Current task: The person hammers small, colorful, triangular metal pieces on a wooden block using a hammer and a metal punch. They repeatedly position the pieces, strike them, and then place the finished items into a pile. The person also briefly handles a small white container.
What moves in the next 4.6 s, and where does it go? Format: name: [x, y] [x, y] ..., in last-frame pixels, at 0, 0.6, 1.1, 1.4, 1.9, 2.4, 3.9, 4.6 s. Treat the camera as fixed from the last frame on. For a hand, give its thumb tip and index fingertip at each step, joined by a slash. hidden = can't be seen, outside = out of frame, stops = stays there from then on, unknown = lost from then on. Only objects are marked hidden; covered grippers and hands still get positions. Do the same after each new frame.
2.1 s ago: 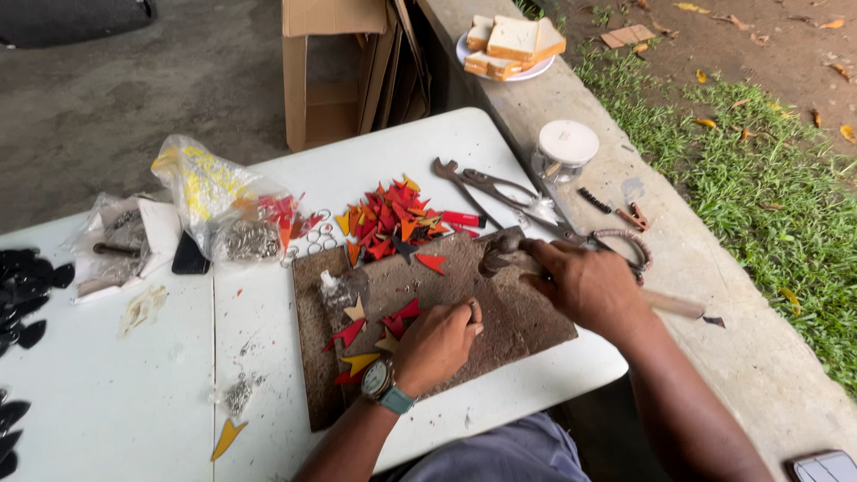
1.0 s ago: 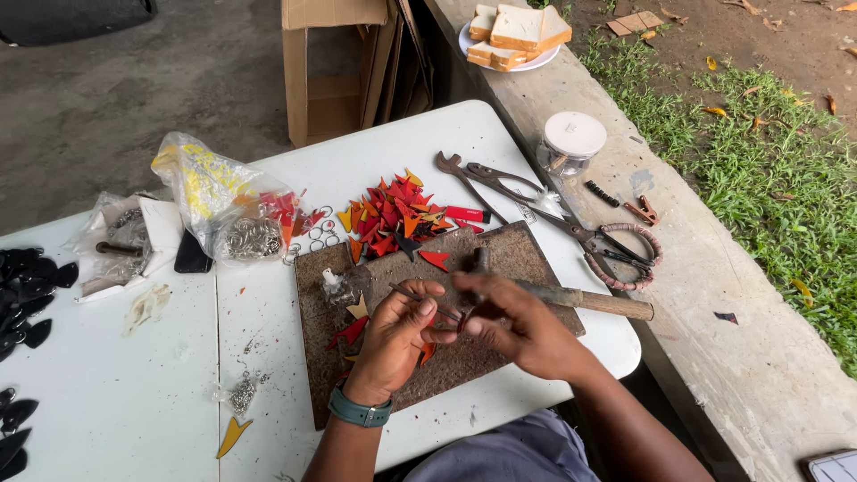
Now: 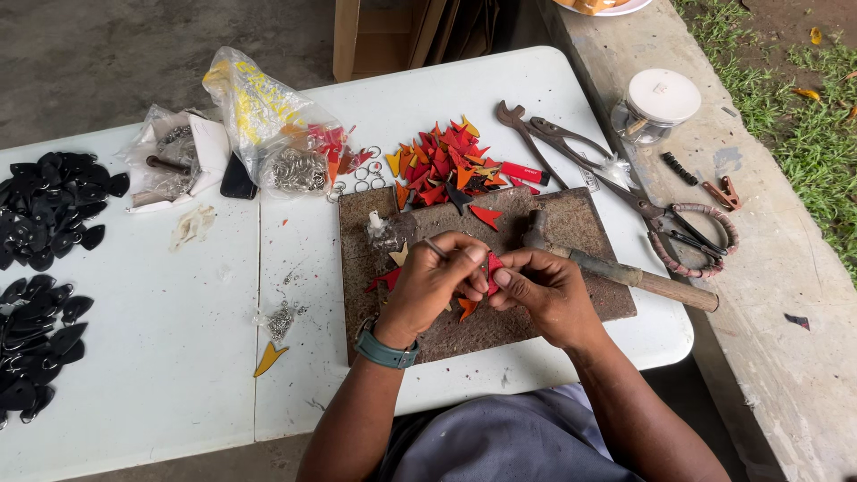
ball-peen hammer with wooden handle: [616, 272] [616, 272] [616, 272] [616, 272] [616, 272] [616, 272] [657, 182] [623, 234]
thin metal punch: [450, 261] [427, 256] [416, 254] [415, 259] [476, 286] [453, 276] [500, 254] [513, 265]
crimson arrowhead piece: [493, 272] [501, 243] hidden hidden hidden hidden hidden hidden
crimson arrowhead piece: [459, 262] [459, 262] [459, 262] [452, 262] [512, 270] [497, 269] [509, 284] hidden
left hand: [475, 252]/[486, 258] [452, 246]/[455, 247] [428, 260]/[423, 248] [428, 267]/[419, 270] [493, 301]/[486, 300] [470, 283]/[456, 285] [511, 275]/[504, 271] [518, 279]/[510, 273]
right hand: [503, 273]/[494, 267] [512, 254]/[504, 242] [473, 255]/[467, 236] [464, 266]/[444, 249] [511, 279]/[515, 263] [513, 294]/[515, 280] [632, 204]/[665, 192] [587, 241]/[597, 213]

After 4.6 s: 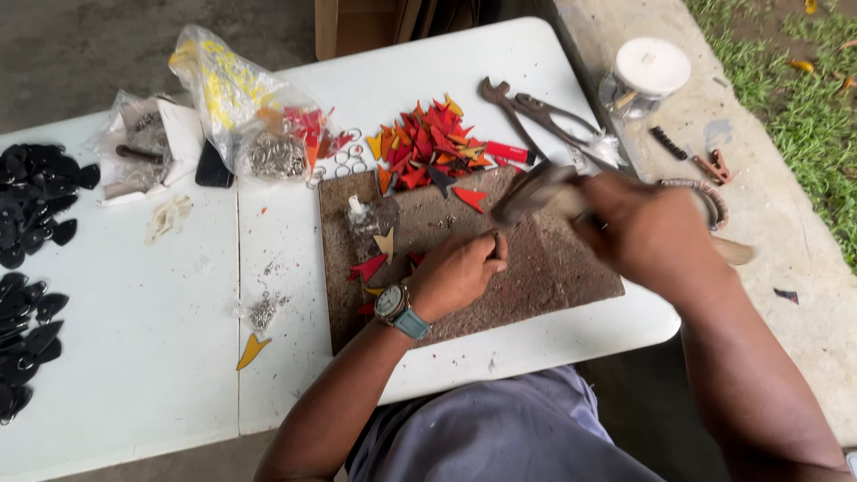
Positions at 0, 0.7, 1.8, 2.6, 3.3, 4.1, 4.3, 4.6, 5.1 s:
ball-peen hammer with wooden handle: [609, 212] [627, 143] [618, 270] stops
thin metal punch: [499, 248] [501, 249] [452, 225] [452, 232] [406, 246] [423, 258] [418, 250] [464, 289] [435, 262]
bright red arrowhead piece: hidden hidden hidden hidden [453, 265] [469, 265] [473, 265] [479, 264] [468, 261]
left hand: [504, 262]/[497, 256] [506, 265]/[498, 260] [447, 226]/[460, 214] [479, 231]/[478, 236] [425, 259]/[413, 254] [444, 267]/[442, 263] [437, 255]/[432, 251] [480, 299]/[477, 300] [454, 270]/[445, 267]
right hand: [574, 221]/[583, 191] [601, 159]/[634, 145] [487, 258]/[480, 240] [501, 249]/[491, 238] [460, 277]/[439, 248] [499, 260]/[491, 244] [505, 245]/[498, 230] [494, 297]/[492, 270] [492, 298]/[490, 279]

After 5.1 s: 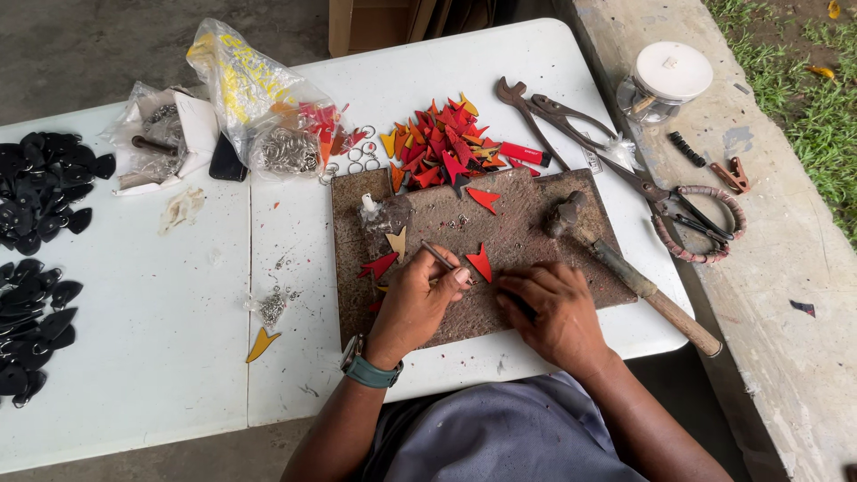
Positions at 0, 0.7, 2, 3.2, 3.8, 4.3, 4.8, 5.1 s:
ball-peen hammer with wooden handle: [629, 274] [630, 278] [594, 190] [616, 265] [617, 274] stops
thin metal punch: [446, 262] [480, 249] [495, 262] [440, 228] [457, 240] [454, 252] [456, 278] [463, 287]
bright red arrowhead piece: [479, 262] [488, 276] hidden [472, 242] [492, 235] [513, 237] [510, 245] [513, 247]
left hand: [465, 271]/[456, 268] [492, 266]/[483, 258] [501, 277]/[492, 272] [455, 234]/[455, 233] [472, 247]/[471, 240] [478, 261]/[474, 254] [502, 271]/[506, 273] [508, 274]/[510, 274]
right hand: [502, 300]/[501, 282] [571, 276]/[574, 249] [575, 206]/[597, 193] [565, 253]/[561, 211] [515, 249]/[502, 230] [522, 240]/[509, 223] [524, 245]/[521, 239] [522, 248]/[523, 242]

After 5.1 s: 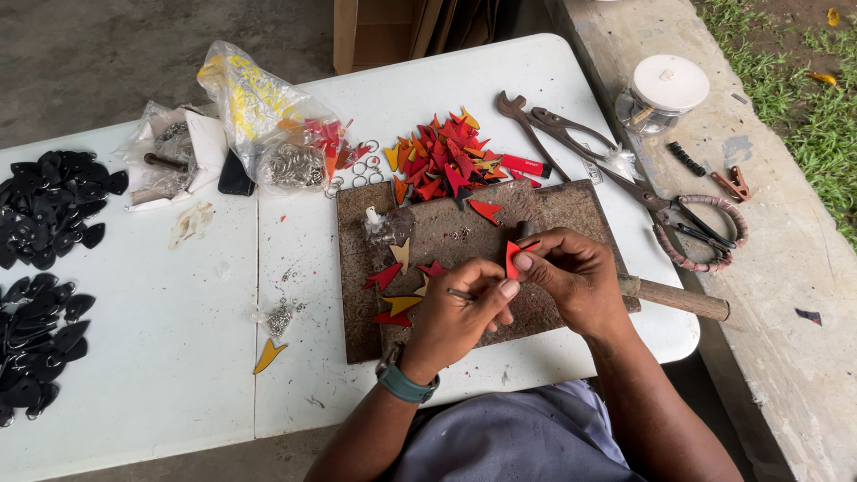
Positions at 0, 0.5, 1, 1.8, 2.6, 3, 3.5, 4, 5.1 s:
thin metal punch: [466, 297] [415, 270] [414, 291] [438, 281] [487, 245] [472, 242] [463, 250] [476, 247] [492, 264]
bright red arrowhead piece: [516, 257] [513, 213] hidden hidden hidden hidden hidden hidden hidden
orange arrowhead piece: [456, 285] [456, 285] [451, 291] [477, 264] [492, 258] [485, 276] [487, 265] [491, 263] hidden
left hand: [511, 285]/[513, 284] [427, 255]/[434, 259] [428, 290]/[422, 280] [464, 288]/[458, 259] [497, 266]/[485, 261] [489, 262]/[478, 244] [479, 256]/[476, 260] [489, 261]/[482, 257] [497, 280]/[487, 271]
right hand: [524, 259]/[525, 252] [520, 212]/[520, 203] [458, 298]/[449, 282] [501, 281]/[493, 245] [505, 300]/[493, 279] [501, 296]/[485, 272] [496, 304]/[488, 281] [501, 311]/[491, 292] [552, 282]/[560, 256]

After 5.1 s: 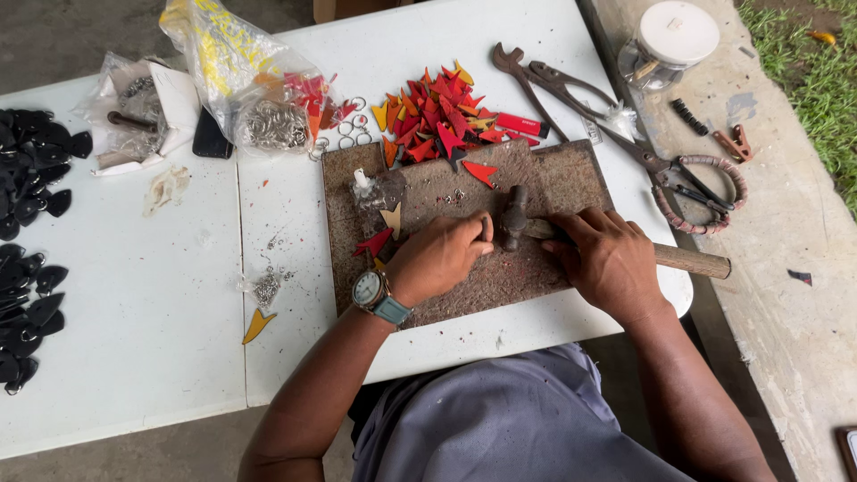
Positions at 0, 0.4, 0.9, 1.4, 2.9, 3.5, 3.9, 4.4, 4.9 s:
ball-peen hammer with wooden handle: [609, 245] [614, 186] [594, 209] [629, 210] [622, 252] stops
thin metal punch: [486, 229] [486, 231] [487, 233] [488, 231] [469, 222] [350, 245] [356, 253] [409, 242] [407, 244]
orange arrowhead piece: hidden hidden hidden hidden [512, 207] [457, 181] stops
tan arrowhead piece: [392, 220] [392, 220] [392, 220] [392, 220] [392, 220] [392, 220] [424, 216] [466, 211] [464, 217]
left hand: [491, 245]/[482, 236] [491, 247]/[483, 240] [492, 246]/[485, 238] [491, 247]/[483, 239] [490, 239]/[490, 229] [373, 242]/[369, 245] [388, 266]/[369, 241] [442, 252]/[432, 233] [457, 227]/[458, 221]
right hand: [547, 247]/[556, 220] [579, 210]/[591, 165] [552, 216]/[551, 185] [578, 213]/[573, 174] [510, 214]/[502, 189] [477, 193]/[470, 180] [409, 236]/[384, 224] [478, 217]/[468, 201] [493, 218]/[482, 213]

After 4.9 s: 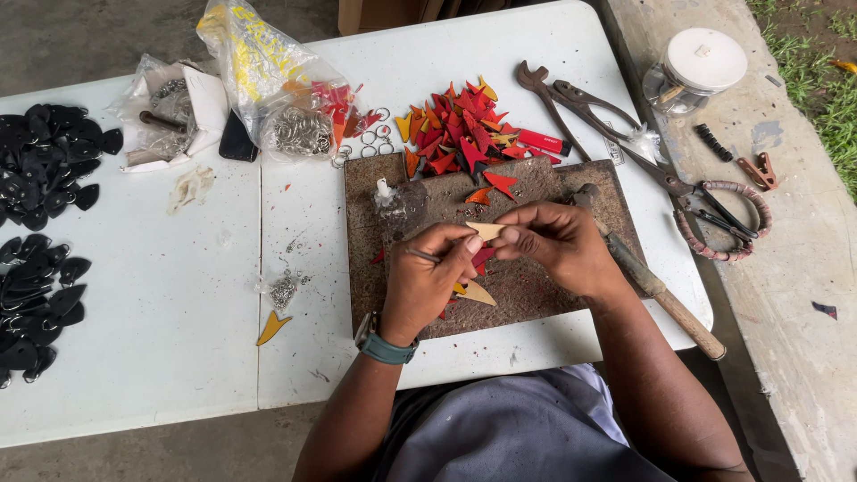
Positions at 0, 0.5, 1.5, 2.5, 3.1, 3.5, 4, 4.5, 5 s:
ball-peen hammer with wooden handle: [643, 274] [643, 274] [643, 274] [643, 274] [647, 269] [675, 229] [663, 267] [640, 279] [661, 297]
thin metal punch: [426, 256] [420, 246] [382, 230] [438, 229] [509, 238] [512, 241] [492, 244] [483, 231] [477, 233]
tan arrowhead piece: [485, 232] [486, 236] [440, 238] [517, 262] [517, 265] [518, 267] [515, 261] [529, 245] [546, 217]
left hand: [477, 242]/[477, 235] [467, 234]/[474, 245] [425, 232]/[424, 244] [452, 229]/[449, 237] [519, 255]/[511, 249] [521, 260]/[511, 254] [498, 252]/[498, 245] [521, 239]/[514, 245] [518, 228]/[517, 221]
right hand: [512, 234]/[501, 228] [514, 245]/[501, 219] [489, 257]/[483, 236] [534, 282]/[524, 256] [609, 250]/[613, 218] [637, 232]/[655, 204] [615, 248]/[622, 213] [587, 261]/[603, 222] [564, 237]/[567, 228]

